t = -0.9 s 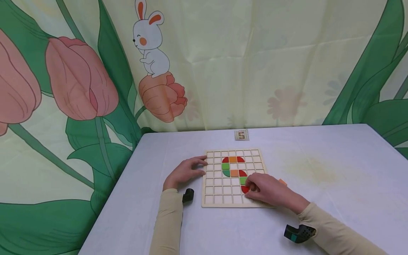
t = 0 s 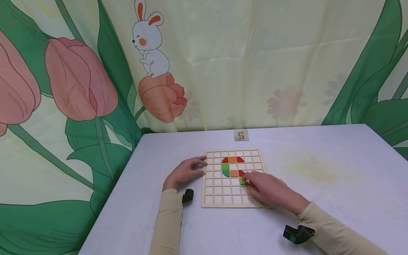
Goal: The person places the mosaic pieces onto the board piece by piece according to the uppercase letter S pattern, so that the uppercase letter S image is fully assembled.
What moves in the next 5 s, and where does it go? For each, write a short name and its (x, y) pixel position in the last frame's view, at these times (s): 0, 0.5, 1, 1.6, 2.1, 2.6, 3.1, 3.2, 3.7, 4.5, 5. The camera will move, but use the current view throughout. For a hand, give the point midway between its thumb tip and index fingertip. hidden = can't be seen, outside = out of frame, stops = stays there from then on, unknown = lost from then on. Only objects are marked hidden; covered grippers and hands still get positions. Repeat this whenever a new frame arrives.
right hand: (248, 188) (248, 191) (247, 194) (248, 192) (249, 190) (284, 176) (290, 183) (285, 182) (281, 183) (281, 182) (282, 178)

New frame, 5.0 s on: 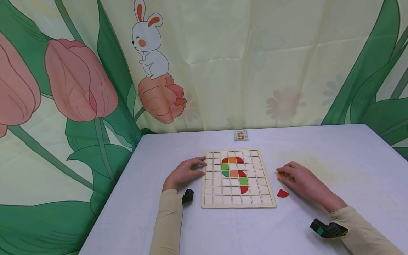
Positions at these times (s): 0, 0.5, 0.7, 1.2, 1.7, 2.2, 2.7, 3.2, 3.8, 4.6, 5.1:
orange square mosaic piece: (281, 176) (279, 175) (276, 174) (254, 175) (239, 187) (235, 190) (235, 190) (235, 190) (235, 189) stops
right hand: (281, 178) (280, 177) (276, 176) (254, 178) (239, 189) (238, 192) (237, 193) (237, 193) (237, 192) (236, 188) (237, 188)

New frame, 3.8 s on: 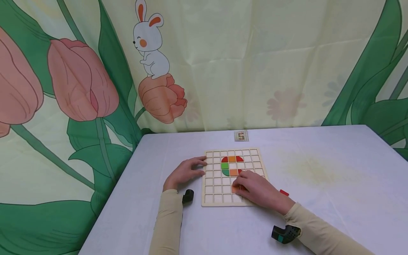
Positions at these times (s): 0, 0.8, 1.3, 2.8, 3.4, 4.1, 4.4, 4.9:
red quarter-circle mosaic piece: (284, 193) (284, 193) (284, 193) (282, 186) (278, 179) (281, 176) (276, 178) (271, 174)
right hand: (237, 192) (236, 189) (237, 188) (280, 192) (277, 183) (280, 179) (276, 180) (272, 178)

